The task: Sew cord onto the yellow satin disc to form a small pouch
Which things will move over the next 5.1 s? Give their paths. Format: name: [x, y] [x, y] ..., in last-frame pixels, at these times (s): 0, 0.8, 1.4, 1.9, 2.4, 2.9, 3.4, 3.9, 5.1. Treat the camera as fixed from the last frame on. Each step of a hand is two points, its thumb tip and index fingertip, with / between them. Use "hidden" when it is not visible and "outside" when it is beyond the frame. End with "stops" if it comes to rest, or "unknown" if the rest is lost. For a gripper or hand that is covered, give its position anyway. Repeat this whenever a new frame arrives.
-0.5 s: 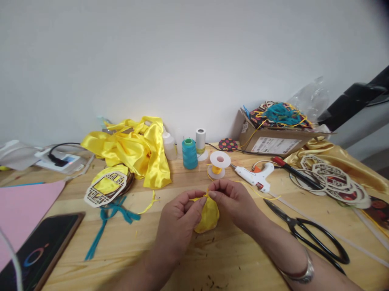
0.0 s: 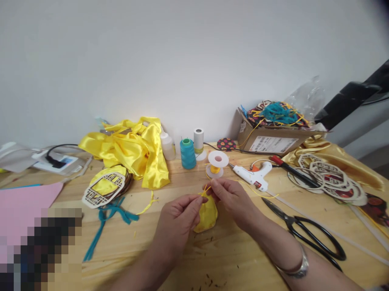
teal tassel with short yellow cord: [204, 194] [205, 201] [206, 199] [204, 198] [197, 195] [187, 189] [187, 187] [181, 191] [176, 194]
white spool of yellow thread: [216, 164] [216, 164] [216, 164] [216, 164] [216, 164] [216, 164] [216, 164] [217, 155] [218, 154]
left hand: [205, 198]/[210, 199] [207, 203]/[211, 220] [208, 203]/[210, 197] [209, 201]/[212, 205] [199, 196]/[200, 213] [190, 190]/[195, 192] [191, 190]/[194, 196] [182, 192]/[186, 199] [178, 193]/[182, 206]
right hand: [208, 184]/[206, 194] [208, 191]/[212, 195] [205, 197]/[212, 207] [208, 195]/[212, 202] [218, 180]/[218, 184] [246, 178]/[249, 169] [221, 170]/[220, 146] [219, 156]/[215, 143] unknown

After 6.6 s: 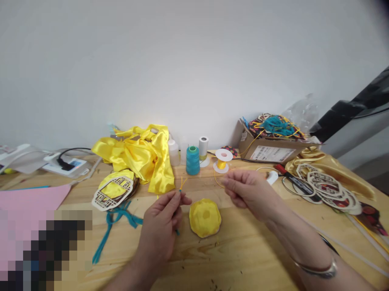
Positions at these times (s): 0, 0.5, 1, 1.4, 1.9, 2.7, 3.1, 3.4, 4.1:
teal tassel with short yellow cord: [181, 192] [188, 199] [195, 203] [195, 202] [203, 212] [201, 206] [198, 204] [198, 205] [207, 215]
thin yellow thread strand: [219, 181] [193, 211] [203, 200] [201, 202] [205, 208] [206, 202] [203, 210] [201, 215] [207, 204]
left hand: [184, 193]/[186, 197] [193, 200]/[196, 203] [196, 207]/[198, 211] [196, 203]/[199, 207] [207, 213]/[209, 226] [203, 206]/[204, 218] [201, 204]/[201, 218] [199, 205]/[199, 221] [205, 216]/[205, 231]
right hand: [217, 181]/[227, 191] [197, 214]/[196, 226] [211, 189]/[206, 179] [207, 202]/[201, 204] [210, 208]/[205, 213] [206, 204]/[206, 209] [204, 210]/[205, 217] [205, 215]/[202, 221] [208, 205]/[209, 209]

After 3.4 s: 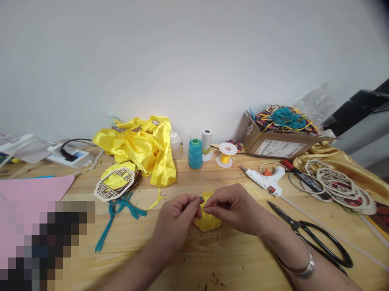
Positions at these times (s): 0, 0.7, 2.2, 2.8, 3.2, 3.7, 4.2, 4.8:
teal tassel with short yellow cord: [201, 199] [210, 209] [197, 198] [204, 208] [204, 201] [197, 196] [196, 194] [202, 198]
thin yellow thread strand: [204, 209] [210, 198] [199, 210] [204, 203] [208, 198] [199, 204] [201, 199] [209, 191]
left hand: [201, 199]/[202, 215] [208, 209]/[208, 225] [198, 197]/[199, 210] [206, 210]/[209, 225] [202, 203]/[204, 218] [196, 197]/[199, 208] [195, 196]/[196, 207] [202, 202]/[204, 213]
right hand: [208, 208]/[205, 215] [211, 199]/[212, 203] [210, 213]/[215, 225] [212, 202]/[205, 207] [209, 199]/[207, 205] [208, 208]/[206, 218] [202, 205]/[199, 200] [203, 199]/[203, 201]

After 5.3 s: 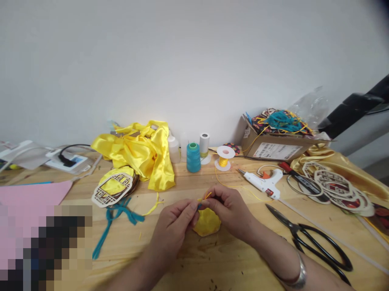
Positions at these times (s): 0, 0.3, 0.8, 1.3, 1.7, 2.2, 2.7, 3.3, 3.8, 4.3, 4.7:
teal tassel with short yellow cord: [199, 203] [201, 204] [202, 205] [195, 199] [194, 199] [208, 215] [194, 197] [194, 199] [207, 213] [195, 198] [196, 202]
thin yellow thread strand: [207, 196] [207, 196] [208, 196] [199, 204] [197, 208] [206, 202] [202, 202] [198, 210] [207, 199] [199, 207] [197, 211]
left hand: [198, 203]/[201, 220] [204, 204]/[205, 217] [203, 206]/[201, 219] [196, 201]/[198, 209] [194, 201]/[197, 206] [206, 215]/[211, 228] [194, 198]/[195, 208] [194, 198]/[194, 211] [205, 213]/[207, 226] [193, 200]/[195, 209] [196, 203]/[200, 208]
right hand: [203, 201]/[204, 206] [204, 201]/[205, 207] [205, 201]/[205, 206] [203, 205]/[197, 212] [203, 212]/[200, 216] [210, 200]/[207, 206] [205, 204]/[205, 213] [206, 213]/[205, 219] [210, 198]/[208, 203] [205, 210]/[199, 215] [208, 215]/[202, 220]

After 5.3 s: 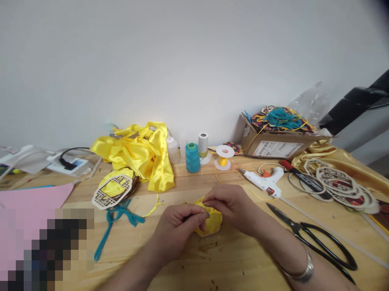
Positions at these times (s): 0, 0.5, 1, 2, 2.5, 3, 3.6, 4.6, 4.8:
teal tassel with short yellow cord: [207, 214] [196, 202] [197, 203] [197, 201] [197, 201] [199, 202] [201, 201] [200, 206] [201, 206]
thin yellow thread strand: [204, 203] [200, 205] [198, 210] [202, 201] [198, 208] [207, 195] stops
left hand: [206, 214]/[208, 228] [195, 201]/[199, 210] [197, 202]/[199, 212] [196, 201]/[198, 213] [196, 201]/[198, 212] [199, 203]/[200, 217] [201, 201]/[206, 200] [201, 206]/[202, 214] [201, 206]/[201, 216]
right hand: [210, 202]/[205, 207] [205, 206]/[203, 215] [207, 214]/[203, 219] [204, 204]/[201, 211] [203, 211]/[201, 220] [200, 199]/[201, 203] [203, 200]/[206, 210] stops

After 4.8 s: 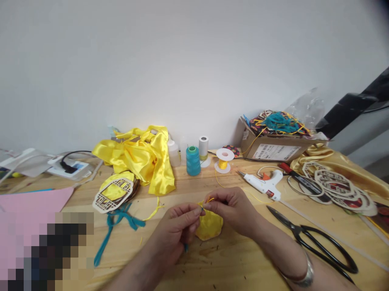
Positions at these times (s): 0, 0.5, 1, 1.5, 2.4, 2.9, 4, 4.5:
teal tassel with short yellow cord: [202, 209] [203, 209] [203, 208] [203, 209] [197, 203] [201, 212] [195, 202] [196, 203]
thin yellow thread strand: [209, 200] [210, 199] [210, 199] [210, 200] [198, 214] [202, 214] [197, 218] [199, 222]
left hand: [202, 209]/[202, 219] [203, 209]/[206, 217] [203, 209]/[206, 217] [203, 209]/[205, 218] [196, 204]/[199, 215] [202, 214]/[209, 219] [194, 203]/[195, 216] [195, 204]/[197, 215]
right hand: [205, 205]/[204, 214] [204, 204]/[205, 212] [206, 203]/[206, 213] [205, 204]/[205, 212] [202, 215]/[197, 224] [206, 226]/[202, 226] [203, 219]/[197, 226] [204, 222]/[203, 230]

